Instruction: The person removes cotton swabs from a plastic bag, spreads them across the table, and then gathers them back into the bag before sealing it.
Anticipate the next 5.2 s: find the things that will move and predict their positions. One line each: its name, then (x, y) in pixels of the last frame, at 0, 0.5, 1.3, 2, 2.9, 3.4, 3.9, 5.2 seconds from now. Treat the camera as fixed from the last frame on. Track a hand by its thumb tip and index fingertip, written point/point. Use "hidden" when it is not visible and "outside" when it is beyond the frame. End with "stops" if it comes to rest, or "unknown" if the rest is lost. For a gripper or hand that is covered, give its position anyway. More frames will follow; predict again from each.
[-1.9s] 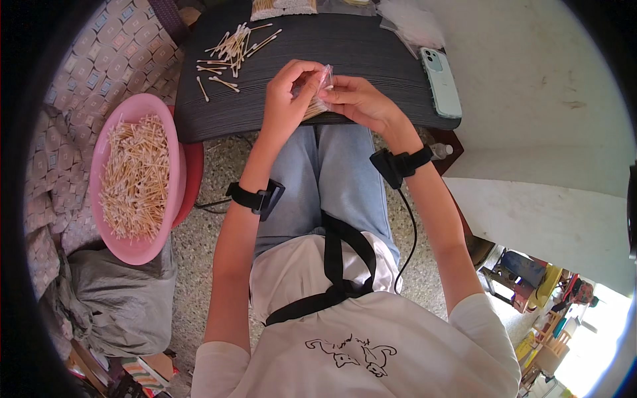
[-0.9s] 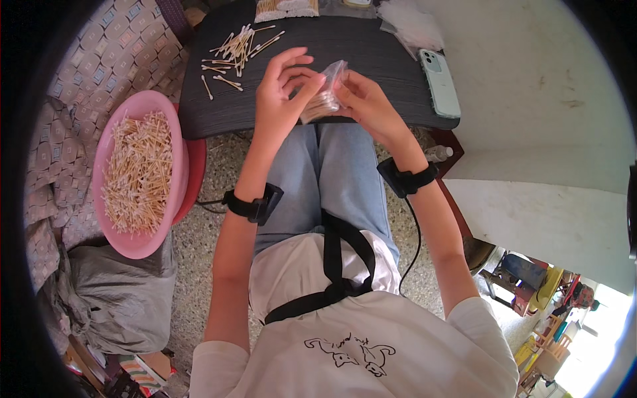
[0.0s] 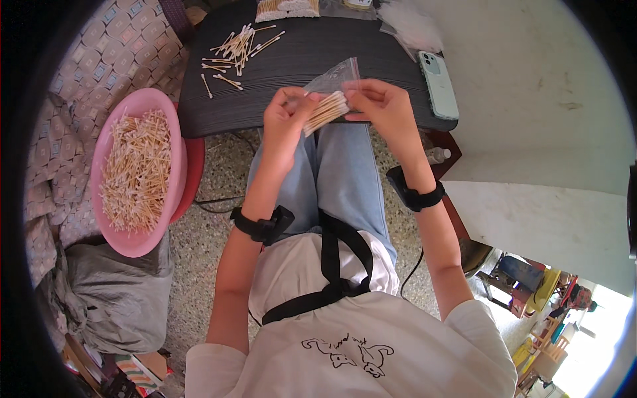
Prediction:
clear zip bag of cotton swabs: (327, 99) (330, 104) (319, 103) (331, 104) (385, 81) stops
small bunch of cotton swabs: (245, 52) (245, 52) (245, 52) (245, 52) (245, 52) (251, 60) (260, 68) (299, 75)
left hand: (317, 97)/(309, 95) (318, 98)/(308, 92) (304, 97)/(283, 81) (308, 93)/(296, 82) (258, 76)/(224, 58) (255, 74)/(227, 58) (255, 80)/(237, 58) (296, 76)/(287, 57)
right hand: (347, 92)/(343, 84) (341, 99)/(336, 100) (351, 96)/(347, 93) (349, 101)/(343, 99) (292, 69)/(273, 41) (263, 66)/(248, 56) (278, 64)/(271, 55) (317, 79)/(312, 63)

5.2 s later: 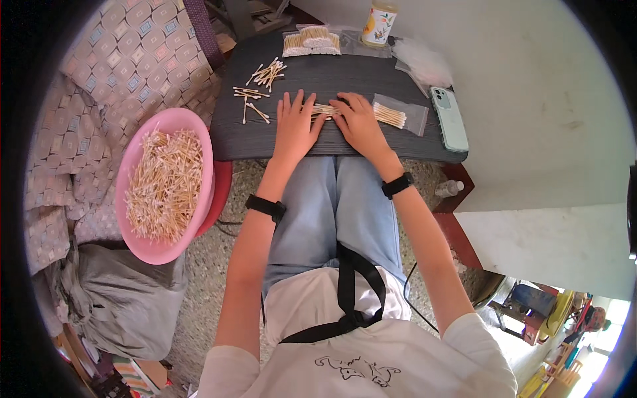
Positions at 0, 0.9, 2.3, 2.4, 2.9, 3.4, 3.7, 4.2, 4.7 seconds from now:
small bunch of cotton swabs: (322, 111) (325, 110) (330, 110) (331, 112) (329, 114) (335, 116) (329, 118) (329, 129) (329, 117)
left hand: (319, 112)/(312, 94) (323, 115)/(318, 104) (317, 116)/(322, 103) (316, 117)/(321, 104) (318, 117)/(323, 107) (328, 117)/(333, 103) (328, 128)/(323, 103) (321, 142)/(323, 118) (308, 128)/(326, 102)
right hand: (338, 115)/(334, 101) (331, 114)/(326, 99) (347, 114)/(340, 100) (351, 112)/(345, 100) (341, 111)/(336, 102) (340, 108)/(334, 99) (328, 124)/(325, 104) (330, 143)/(331, 115) (343, 134)/(326, 118)

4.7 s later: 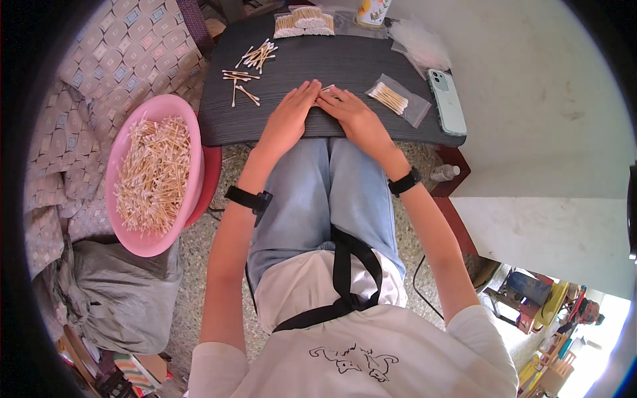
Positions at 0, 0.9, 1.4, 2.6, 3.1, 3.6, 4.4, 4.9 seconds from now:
left hand: (300, 108)/(319, 81) (303, 96)/(309, 75) (331, 115)/(315, 86) (328, 116)/(316, 86) (323, 110)/(310, 82) (306, 80)/(295, 67) (300, 70)/(302, 58) (318, 75)/(314, 62)
right hand: (337, 114)/(318, 97) (325, 109)/(317, 90) (323, 113)/(323, 86) (332, 105)/(337, 79) (329, 109)/(338, 82) (328, 96)/(335, 69) (329, 102)/(345, 66) (328, 89)/(336, 61)

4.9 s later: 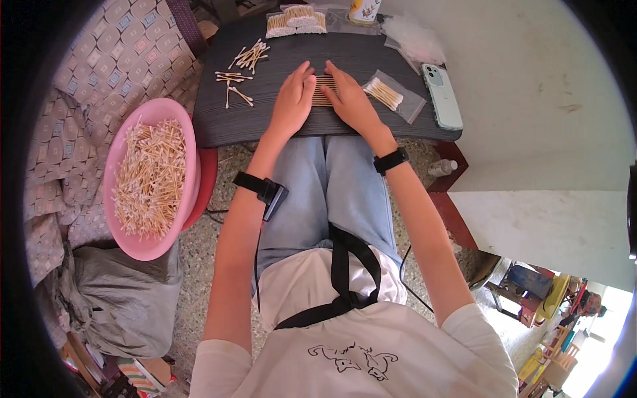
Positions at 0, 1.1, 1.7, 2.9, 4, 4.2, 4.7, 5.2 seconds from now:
small bunch of cotton swabs: (321, 93) (319, 95) (321, 96) (320, 114) (321, 117) (323, 116) (336, 158) (335, 158)
left hand: (310, 74)/(306, 62) (292, 67)/(297, 57) (312, 110)/(313, 94) (314, 118)/(309, 111) (313, 119)/(310, 113) (311, 121)/(312, 112) (325, 165)/(334, 143) (326, 158)/(334, 151)
right hand: (321, 88)/(329, 60) (329, 66)/(328, 53) (332, 108)/(331, 95) (333, 120)/(328, 112) (335, 123)/(331, 114) (336, 124)/(332, 114) (346, 158)/(342, 157) (344, 163)/(335, 154)

